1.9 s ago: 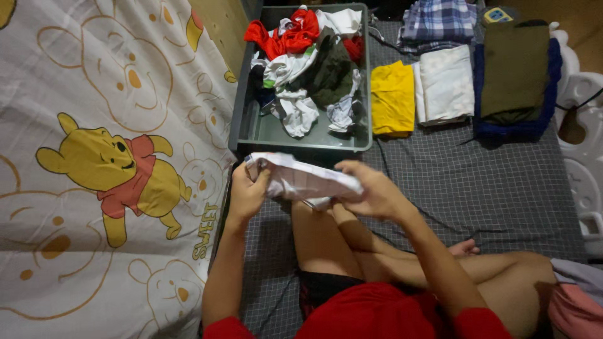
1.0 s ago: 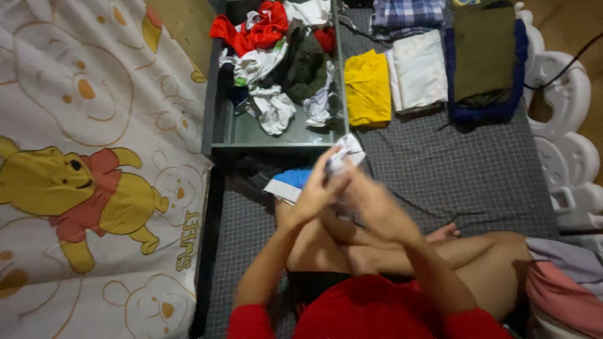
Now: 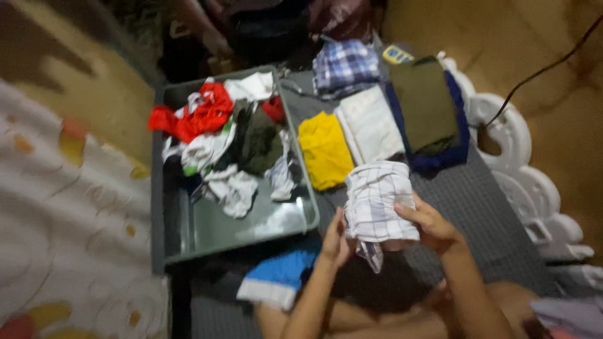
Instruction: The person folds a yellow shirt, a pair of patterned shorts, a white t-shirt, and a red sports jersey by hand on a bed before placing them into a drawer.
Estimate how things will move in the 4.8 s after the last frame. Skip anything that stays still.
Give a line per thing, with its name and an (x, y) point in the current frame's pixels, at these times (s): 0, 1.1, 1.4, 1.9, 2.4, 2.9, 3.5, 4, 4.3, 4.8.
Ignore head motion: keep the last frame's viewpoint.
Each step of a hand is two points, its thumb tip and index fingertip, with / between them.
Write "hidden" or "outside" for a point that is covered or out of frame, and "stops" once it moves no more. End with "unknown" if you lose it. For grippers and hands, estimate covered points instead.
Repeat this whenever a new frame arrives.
white plaid shorts: (380, 205) (336, 62) (342, 57) stops
blue underwear with white waistband: (276, 279) (276, 279) (276, 279) (276, 279) (277, 262) (239, 332) outside stops
grey-green plastic drawer: (234, 165) (234, 165) (234, 165) (234, 165) (234, 165) (234, 165) (222, 167) (215, 168) (210, 174) (250, 273)
white t-shirt with green trim: (207, 149) (207, 149) (207, 149) (207, 149) (207, 149) (207, 149) (207, 149) (207, 149) (220, 152) (197, 209)
left hand: (340, 211)/(356, 204) (360, 214)/(372, 217) (359, 216)/(371, 219) (355, 224)/(353, 212) (296, 287)/(272, 262) outside (216, 320)/(201, 300) (218, 156)/(201, 129) (209, 169)/(205, 162) (157, 243)/(163, 226)
right hand: (396, 206)/(386, 188) (322, 84)/(342, 63) (325, 90)/(338, 69) (324, 218)/(320, 218) (301, 283)/(293, 257) (265, 331)/(254, 322) (269, 253)/(255, 249) (269, 248)/(258, 246) (269, 251)/(259, 248) (255, 267)/(252, 236)

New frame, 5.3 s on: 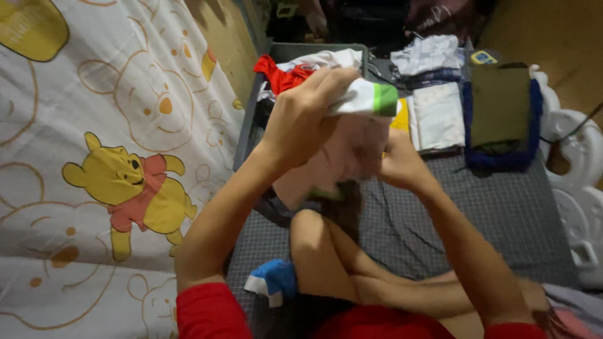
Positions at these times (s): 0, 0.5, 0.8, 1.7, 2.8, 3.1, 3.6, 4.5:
white t-shirt with green trim: (339, 141) (463, 130) (494, 162) (500, 205) (472, 241) (458, 247) (468, 244) (514, 234)
left hand: (341, 104)/(353, 69) (371, 58)/(391, 14) (415, 53)/(437, 21) (374, 116)/(383, 109) (482, 282)/(516, 251) (483, 277)/(509, 267) (460, 219)/(460, 211) (412, 118)/(420, 108)
right hand: (359, 155)/(356, 137) (580, 126)/(572, 116) (539, 186)/(538, 168) outside (504, 279)/(497, 273) (503, 283)/(527, 264) (509, 265)/(502, 250) outside

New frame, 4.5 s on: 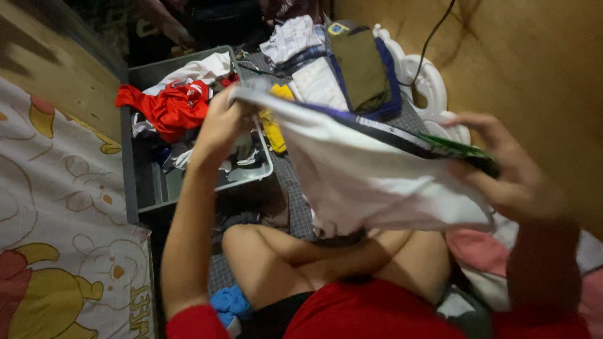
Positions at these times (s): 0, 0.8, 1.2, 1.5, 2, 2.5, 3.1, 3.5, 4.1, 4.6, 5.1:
grey-green plastic drawer: (193, 134) (193, 134) (193, 134) (193, 134) (193, 134) (193, 134) (193, 134) (163, 118) (139, 112) (151, 119) (141, 132)
white t-shirt with green trim: (372, 169) (394, 109) (438, 101) (436, 119) (381, 119) (371, 171) (357, 179) stops
left hand: (253, 96)/(262, 83) (328, 125)/(329, 110) (298, 152)/(300, 141) (264, 153)/(272, 135) (244, 116)/(250, 94) (287, 235)/(289, 229) (166, 206)/(151, 187) (120, 222)/(111, 199) (122, 189)/(111, 172) (140, 197)/(137, 192) (125, 212)/(116, 204)
right hand: (469, 173)/(460, 130) (453, 38)/outside (561, 35)/outside (568, 68)/(563, 36) (545, 91)/(539, 59) (494, 198)/(471, 190) (360, 189)/(348, 164) (239, 178)/(225, 155) (195, 171)/(192, 159) (227, 166)/(221, 157) (199, 178)/(193, 168)

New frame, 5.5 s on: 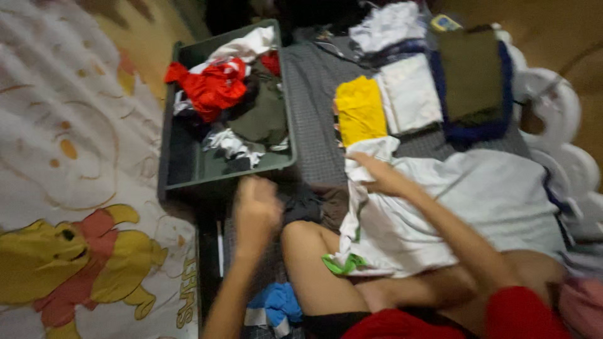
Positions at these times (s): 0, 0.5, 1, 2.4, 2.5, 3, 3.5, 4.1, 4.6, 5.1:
white t-shirt with green trim: (443, 209) (451, 218) (475, 134) (444, 185) (442, 180) (442, 180) (447, 188) (436, 193) (436, 196) (442, 196)
dark grey garment: (297, 204) (297, 204) (297, 204) (297, 204) (297, 204) (297, 204) (297, 204) (279, 207) (255, 245) (305, 253)
left hand: (278, 205)/(269, 187) (364, 252)/(360, 245) (349, 98)/(339, 87) (361, 151)/(365, 141) (368, 153)/(366, 150) (344, 208)/(333, 199) (326, 212)/(315, 209) (307, 209)/(285, 189) (284, 214)/(259, 203) (331, 195)/(327, 188)
right hand: (361, 185)/(348, 157) (548, 276)/(541, 258) outside (559, 199)/(558, 191) (541, 189)/(539, 179) (537, 244)/(557, 239) (545, 247)/(564, 253) (545, 249)/(561, 247) (550, 252)/(564, 242) (554, 236)/(561, 226)

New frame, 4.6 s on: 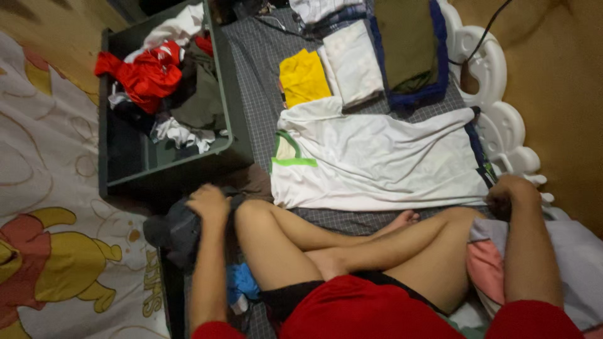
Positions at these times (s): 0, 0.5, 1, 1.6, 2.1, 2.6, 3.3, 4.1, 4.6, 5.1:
white t-shirt with green trim: (379, 160) (378, 160) (384, 149) (390, 146) (412, 158) (406, 155) (378, 160) (380, 168) (364, 178) (387, 172)
left hand: (232, 196)/(206, 188) (279, 171)/(274, 165) (295, 172)/(275, 169) (255, 145)/(254, 145) (238, 140)/(215, 110) (191, 117)/(187, 108) (188, 123)/(188, 107) (221, 168)/(223, 155) (226, 166)/(225, 152) (240, 183)/(231, 155)
right hand: (482, 200)/(496, 190) (487, 185)/(494, 175) (489, 172)/(499, 169) (507, 142)/(512, 136) (602, 122)/outside outside (567, 122)/(570, 108) (524, 157)/(539, 108) (496, 141)/(488, 125) (568, 137)/(583, 120)

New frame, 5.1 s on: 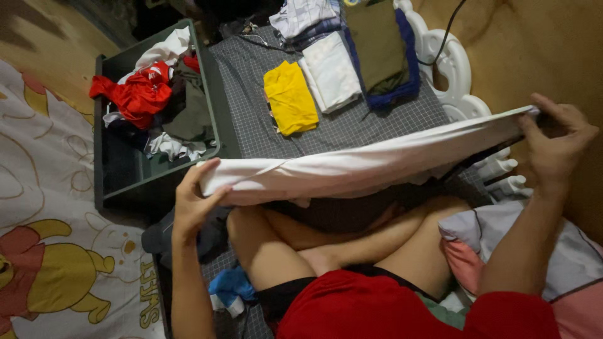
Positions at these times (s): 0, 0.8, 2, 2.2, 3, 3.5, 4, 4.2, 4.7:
white t-shirt with green trim: (363, 165) (364, 103) (365, 165) (366, 167) (364, 160) (363, 168) (364, 157) (361, 153) (350, 159)
left hand: (228, 187)/(218, 161) (187, 80)/(167, 49) (274, 173)/(265, 156) (290, 187)/(286, 169) (261, 179)/(259, 180) (278, 186)/(274, 179) (280, 171)/(272, 158) (281, 132)/(274, 113) (275, 138)/(275, 130)
right hand: (525, 123)/(534, 106) (552, 41)/(553, 42) (451, 153)/(465, 148) (454, 152)/(469, 147) (461, 169)/(472, 170) (457, 166)/(467, 159) (455, 144)/(463, 131) (429, 119)/(426, 107) (411, 122)/(405, 114)

